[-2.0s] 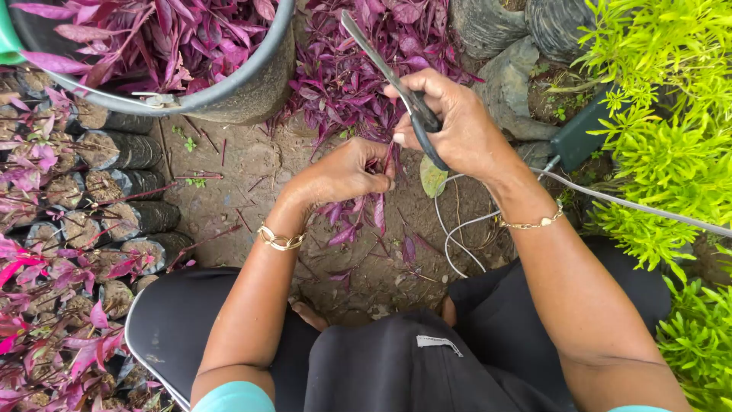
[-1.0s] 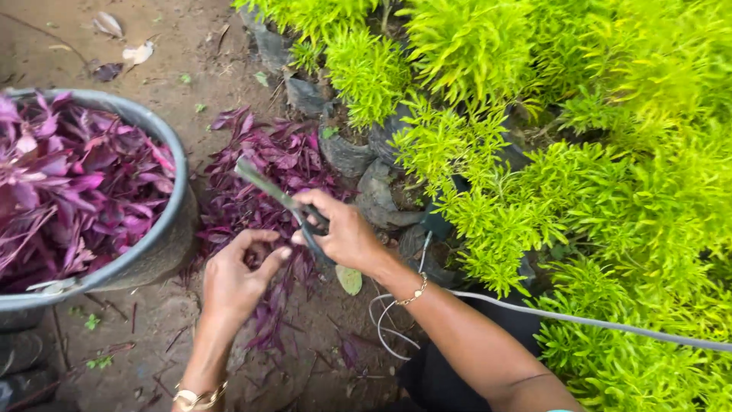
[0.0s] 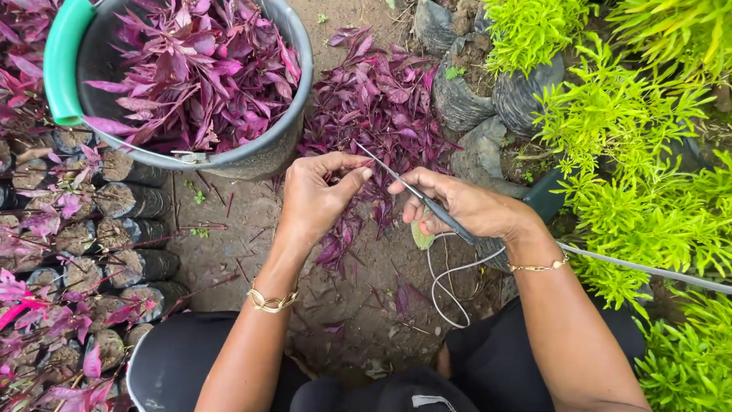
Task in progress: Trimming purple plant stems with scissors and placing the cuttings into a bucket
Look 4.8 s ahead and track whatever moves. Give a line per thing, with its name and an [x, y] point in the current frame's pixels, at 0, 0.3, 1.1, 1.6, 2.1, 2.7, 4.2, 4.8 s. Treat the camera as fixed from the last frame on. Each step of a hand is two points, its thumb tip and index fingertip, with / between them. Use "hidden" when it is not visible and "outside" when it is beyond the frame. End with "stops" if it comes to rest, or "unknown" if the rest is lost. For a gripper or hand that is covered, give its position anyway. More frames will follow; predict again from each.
black-handled scissors: [421, 197] [423, 175] [569, 109] [567, 110] [533, 113] [535, 118] [387, 174] [382, 172]
bunch of purple cuttings: [345, 217] [341, 222] [241, 81] hidden hidden hidden hidden hidden
bunch of purple cuttings: hidden hidden hidden hidden [319, 146] [322, 169] [325, 191] [329, 184]
left hand: [363, 177]/[368, 166] [363, 176]/[369, 166] [270, 80]/[245, 85] [356, 136]/[352, 149] [330, 147]/[308, 153] [349, 174]/[330, 175] [333, 203]/[327, 203] [277, 200]/[235, 173]
right hand: [416, 232]/[397, 192] [421, 199]/[406, 178] [567, 153]/[527, 99] [571, 146]/[523, 98] [526, 162]/[496, 109] [528, 169]/[496, 109] [370, 207]/[365, 165] [367, 199]/[365, 157]

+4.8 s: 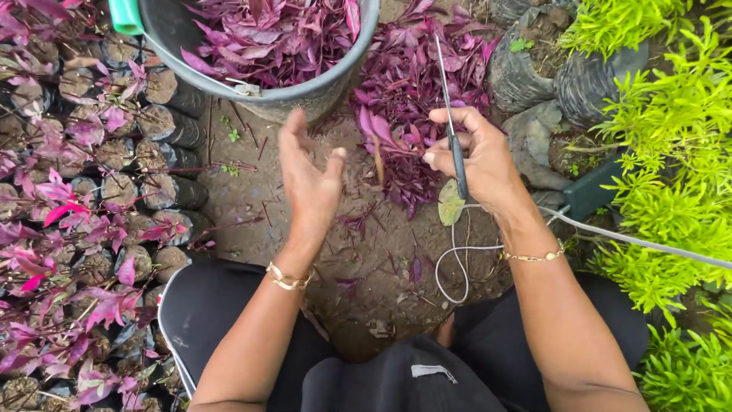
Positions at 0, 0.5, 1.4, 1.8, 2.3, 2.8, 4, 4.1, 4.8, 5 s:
black-handled scissors: [452, 135] [439, 135] [425, 165] [438, 139] [417, 140] [410, 112] [410, 142] [409, 142] [410, 170] [406, 170]
bunch of purple cuttings: [391, 140] [382, 161] [356, 172] [373, 192] [345, 178] [335, 179] [360, 193] [363, 187] [350, 185] [352, 188]
left hand: [336, 149]/[297, 112] [384, 162]/[386, 147] [362, 157]/[368, 149] [389, 173]/[379, 164] [351, 154]/[337, 126] [357, 148]/[352, 136] [358, 151]/[357, 146] [342, 146]/[340, 144] [362, 154]/[361, 151] [365, 158]/[364, 154]
right hand: [431, 162]/[436, 116] [419, 166]/[418, 125] [413, 191]/[407, 165] [408, 172]/[413, 127] [415, 161]/[420, 140] [397, 134]/[404, 107] [389, 176]/[391, 136] [387, 175]/[388, 132] [410, 215]/[394, 169] [406, 215]/[390, 170]

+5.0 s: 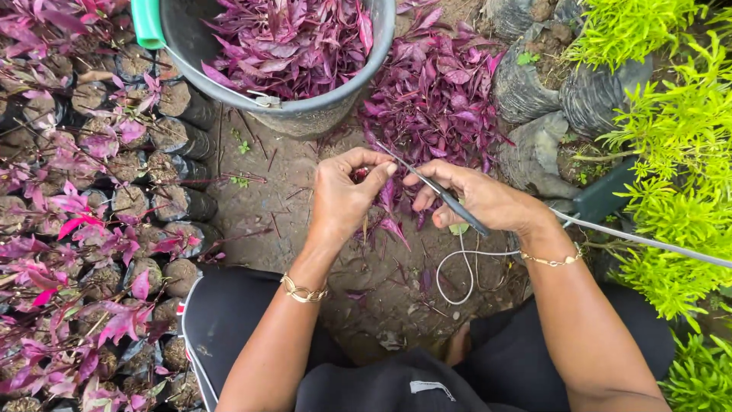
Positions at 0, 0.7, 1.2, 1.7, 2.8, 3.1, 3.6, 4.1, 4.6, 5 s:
black-handled scissors: [430, 183] [441, 164] [444, 157] [456, 153] [421, 167] [395, 186] [491, 129] [454, 140] [442, 174] [433, 192]
bunch of purple cuttings: [377, 200] [362, 181] [330, 162] [387, 189] [359, 191] [378, 200] [383, 202] [396, 196] [373, 201] [370, 214]
left hand: [391, 171]/[390, 167] [362, 150]/[365, 148] [327, 138]/[332, 135] [406, 184]/[406, 179] [344, 142]/[348, 137] [366, 162]/[364, 157] [392, 162]/[387, 155] [398, 155]/[394, 142] [384, 166]/[379, 154] [393, 176]/[388, 171]
right hand: [431, 227]/[412, 184] [422, 209]/[420, 164] [433, 191]/[433, 153] [430, 187]/[432, 135] [418, 189]/[420, 169] [409, 198]/[404, 183] [448, 151]/[466, 118] [416, 178]/[427, 139] [437, 215]/[422, 165] [433, 233]/[411, 188]

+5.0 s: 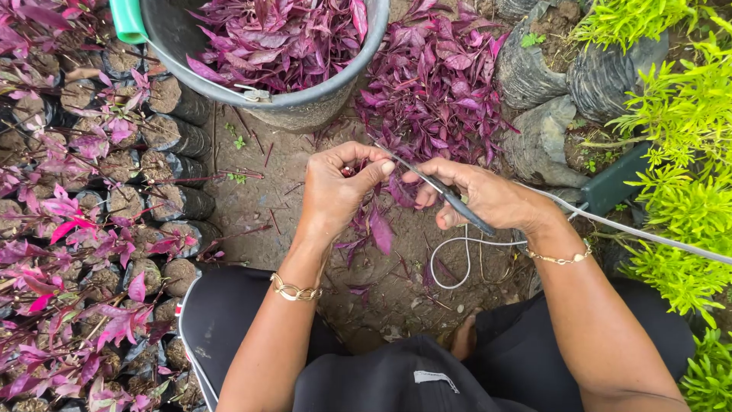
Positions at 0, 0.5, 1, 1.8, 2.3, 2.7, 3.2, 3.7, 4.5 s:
black-handled scissors: [435, 184] [464, 145] [459, 144] [479, 129] [442, 177] [436, 179] [469, 130] [451, 146] [470, 164]
bunch of purple cuttings: [368, 208] [364, 198] [359, 225] [373, 204] [358, 197] [359, 202] [340, 188] [329, 184] [376, 194]
left hand: [391, 168]/[386, 163] [379, 162]/[370, 167] [377, 211]/[370, 208] [400, 172]/[403, 157] [383, 151]/[387, 147] [390, 157]/[395, 155] [375, 171]/[359, 170] [351, 191]/[351, 187] [408, 147]/[409, 138]
right hand: [434, 227]/[412, 179] [445, 171]/[441, 126] [442, 185]/[442, 130] [463, 147]/[459, 112] [441, 215]/[418, 171] [435, 219]/[415, 178] [453, 150]/[444, 117] [440, 179]/[433, 138] [468, 202]/[447, 155]

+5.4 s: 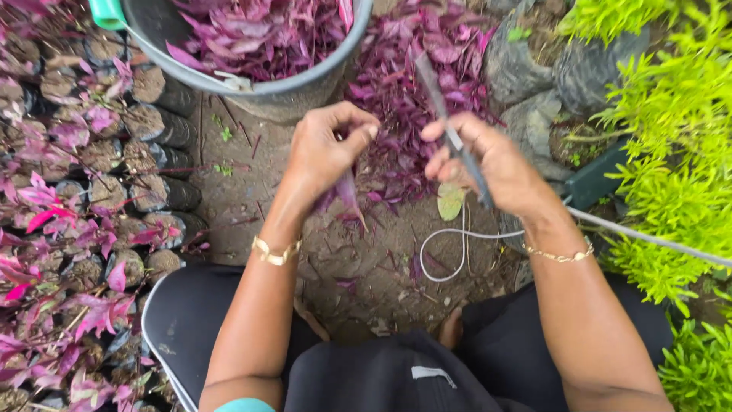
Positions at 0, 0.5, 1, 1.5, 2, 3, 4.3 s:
black-handled scissors: [453, 138] [478, 136] [516, 123] [500, 111] [480, 122] [460, 133] [561, 114]
bunch of purple cuttings: [343, 183] [361, 179] [380, 165] [390, 164] [408, 162] [376, 176] [317, 51]
left hand: [372, 136]/[378, 126] [393, 152]/[373, 137] [401, 131]/[397, 123] [421, 138]/[415, 129] [441, 158]/[434, 131] [396, 137]/[403, 128] [393, 64]/[395, 48]
right hand: [439, 168]/[429, 131] [458, 171]/[455, 119] [486, 142]/[496, 105] [460, 148]/[478, 102] [440, 148]/[479, 65] [436, 173]/[438, 107] [514, 146]/[548, 67]

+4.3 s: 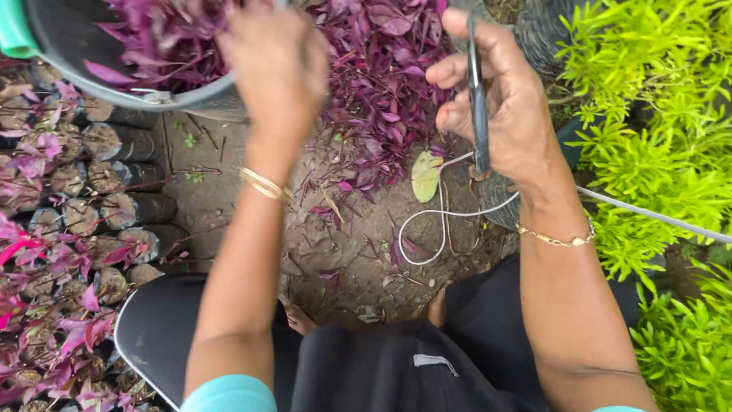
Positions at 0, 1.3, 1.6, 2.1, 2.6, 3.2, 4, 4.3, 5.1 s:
black-handled scissors: [475, 78] [387, 67] [374, 95] [365, 162] [384, 112] [398, 109] [362, 127] [369, 157] [390, 120]
bunch of purple cuttings: hidden [352, 158] [327, 185] [299, 187] [290, 181] [297, 173] [312, 170] [302, 178] [273, 171]
left hand: [307, 42]/[301, 24] [318, 160]/[317, 133] [350, 166]/[352, 149] [312, 147]/[315, 140] [305, 145]/[306, 139] [310, 161]/[311, 156] [308, 138]/[311, 135] [307, 147]/[312, 139] [244, 107]/[272, 131]
right hand: [429, 122]/[452, 22] [371, 105]/[378, 64] [347, 134]/[351, 80] [356, 203]/[352, 159] [366, 131]/[361, 116] [392, 134]/[396, 111] [356, 151]/[347, 129] [364, 196]/[352, 153] [379, 149]/[393, 123]

